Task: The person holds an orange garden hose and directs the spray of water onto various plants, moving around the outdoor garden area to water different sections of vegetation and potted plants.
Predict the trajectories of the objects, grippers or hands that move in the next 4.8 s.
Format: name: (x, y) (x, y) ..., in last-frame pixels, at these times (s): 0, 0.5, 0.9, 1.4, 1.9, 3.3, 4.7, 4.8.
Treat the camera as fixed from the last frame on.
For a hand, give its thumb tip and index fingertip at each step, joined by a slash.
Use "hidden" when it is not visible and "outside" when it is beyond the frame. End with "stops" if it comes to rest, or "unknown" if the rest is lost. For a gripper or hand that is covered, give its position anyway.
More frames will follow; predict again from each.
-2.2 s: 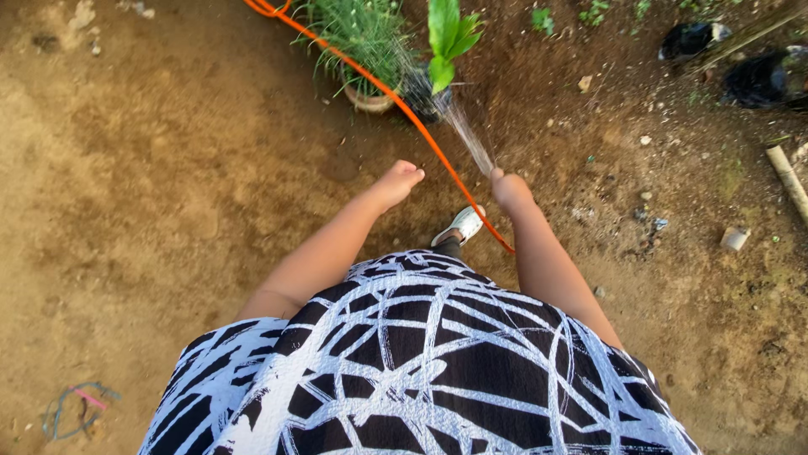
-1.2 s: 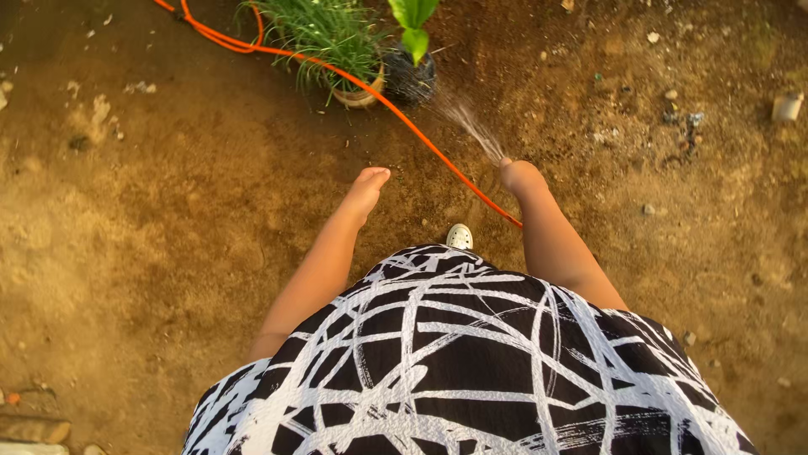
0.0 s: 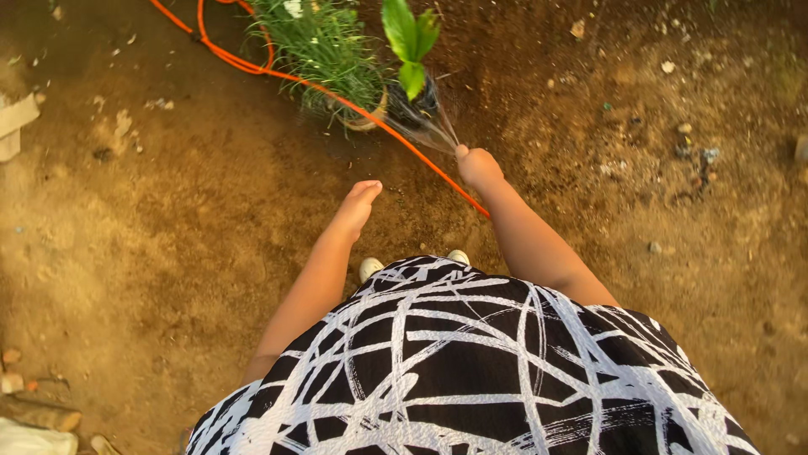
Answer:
orange garden hose: (398, 136) (313, 116) (266, 100) (257, 93) (231, 95) (325, 130) (699, 221) (721, 218)
left hand: (378, 184)/(379, 182) (291, 152)/(299, 150) (237, 131)/(251, 131) (251, 140)/(264, 142) (244, 131)/(259, 131) (407, 190)/(420, 177) (719, 210)/(720, 200) (741, 217)/(746, 205)
right hand: (460, 148)/(467, 172) (394, 100)/(400, 125) (337, 92)/(346, 114) (321, 111)/(329, 135) (287, 96)/(287, 117) (422, 113)/(412, 131) outside/(800, 167) outside

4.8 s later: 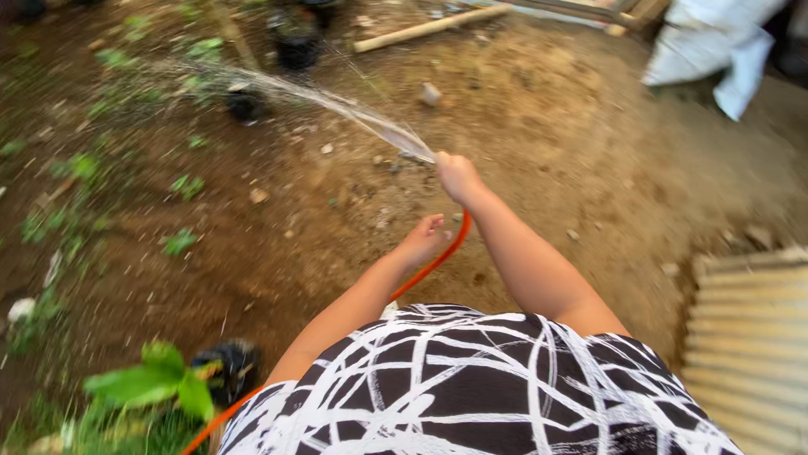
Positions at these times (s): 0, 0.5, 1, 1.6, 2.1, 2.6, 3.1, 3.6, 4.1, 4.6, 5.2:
orange garden hose: (444, 255) (523, 190) (665, 85) (760, 74) outside outside outside outside outside outside outside
left hand: (450, 234)/(443, 218) (516, 214)/(512, 212) (638, 104)/(640, 91) (726, 84)/(729, 80) outside outside outside outside outside outside outside
right hand: (443, 156)/(440, 177) (532, 116)/(524, 133) (695, 14)/(685, 35) outside/(807, 30) outside outside outside outside outside outside outside

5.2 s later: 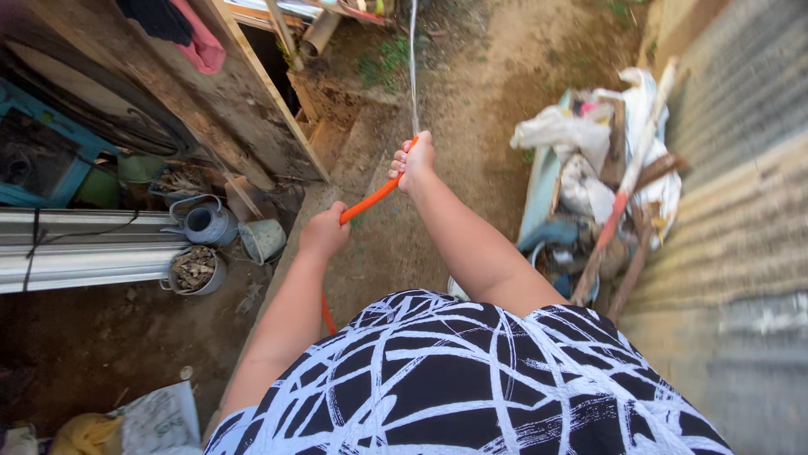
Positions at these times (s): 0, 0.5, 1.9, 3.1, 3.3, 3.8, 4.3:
orange garden hose: (370, 201) (416, 100) outside outside outside outside outside
left hand: (345, 221)/(342, 213) (400, 121)/(395, 115) outside outside outside/(443, 2) outside outside
right hand: (419, 134)/(408, 148) (448, 34)/(443, 45) outside outside outside outside outside

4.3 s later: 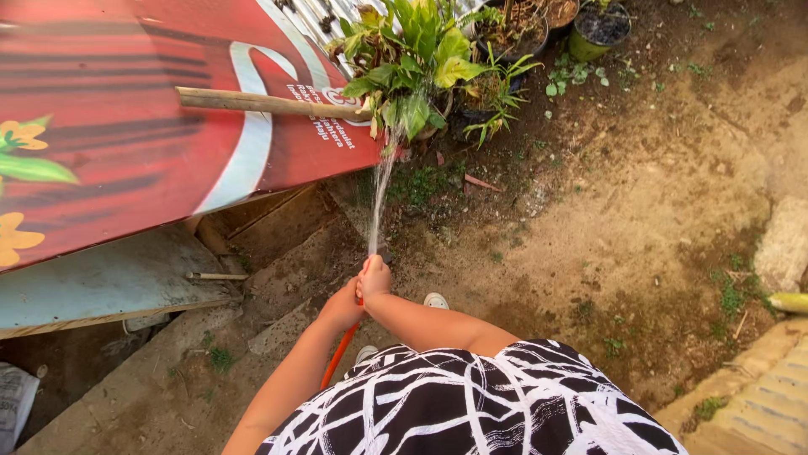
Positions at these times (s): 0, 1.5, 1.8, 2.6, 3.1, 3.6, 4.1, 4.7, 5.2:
orange garden hose: (342, 348) (307, 381) (315, 378) (336, 384) (351, 359) (351, 362) stops
left hand: (372, 311)/(365, 282) (346, 346)/(330, 292) (339, 360)/(330, 299) (349, 385)/(347, 372) stops
right hand: (373, 258)/(369, 270) (360, 291)/(347, 305) (358, 294)/(345, 311) (396, 321)/(383, 331) (397, 325)/(384, 333) (396, 331)/(387, 338) (399, 333)/(387, 340) (394, 333)/(384, 339) (399, 341)/(386, 347)

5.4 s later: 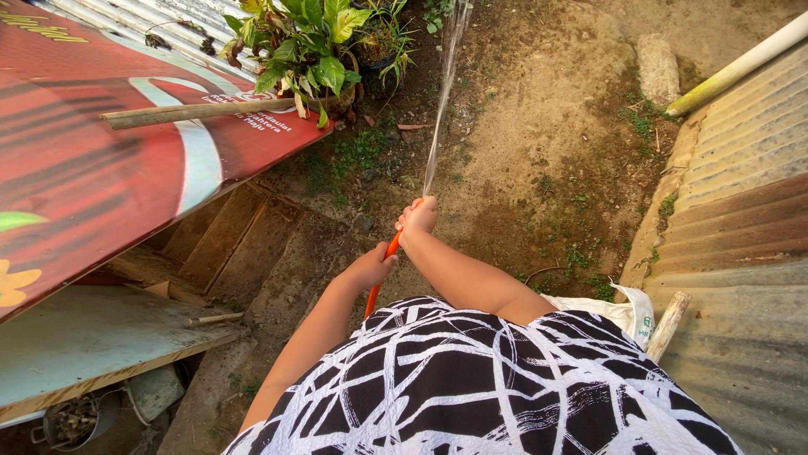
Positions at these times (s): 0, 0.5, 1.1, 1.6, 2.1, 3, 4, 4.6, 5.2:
orange garden hose: (394, 244) (394, 246) (392, 245) (389, 246) (390, 247) (387, 256) (383, 261) (388, 257) (366, 264)
left hand: (396, 258)/(390, 259) (397, 259)/(390, 260) (396, 259)/(388, 260) (394, 260)/(387, 260) (392, 262)/(386, 261) (390, 273)/(385, 276) (386, 275)/(382, 280) (391, 270)/(386, 275) (369, 276)/(368, 281)
right hand: (423, 200)/(417, 208) (425, 199)/(417, 209) (423, 199)/(413, 208) (420, 198)/(410, 208) (415, 201)/(408, 208) (395, 207)/(390, 219) (393, 210)/(389, 222) (403, 210)/(398, 219) (373, 210)/(367, 223)

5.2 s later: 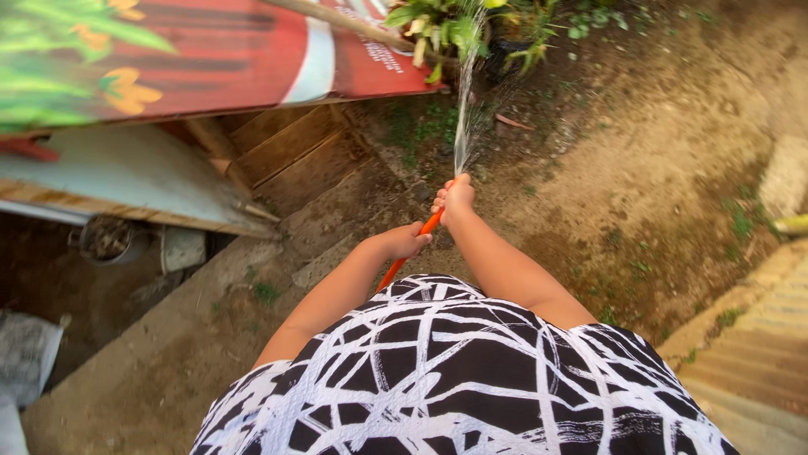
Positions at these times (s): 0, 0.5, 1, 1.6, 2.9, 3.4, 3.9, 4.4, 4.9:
orange garden hose: (431, 224) (413, 209) (410, 235) (393, 240) (303, 314) (314, 316) (340, 316) (378, 297) (398, 259)
left hand: (429, 236)/(424, 241) (410, 226)/(399, 226) (409, 255)/(396, 255) (384, 264)/(371, 256) (292, 333)/(286, 320) (306, 334)/(300, 321) (331, 332)/(325, 321) (371, 312)/(366, 300) (395, 275)/(386, 266)
right hand: (460, 177)/(450, 186) (439, 158)/(432, 170) (440, 183)/(432, 195) (437, 184)/(427, 202) (341, 264)/(330, 276) (349, 268)/(337, 280) (378, 272)/(368, 279) (415, 251)/(402, 259) (428, 205)/(418, 217)

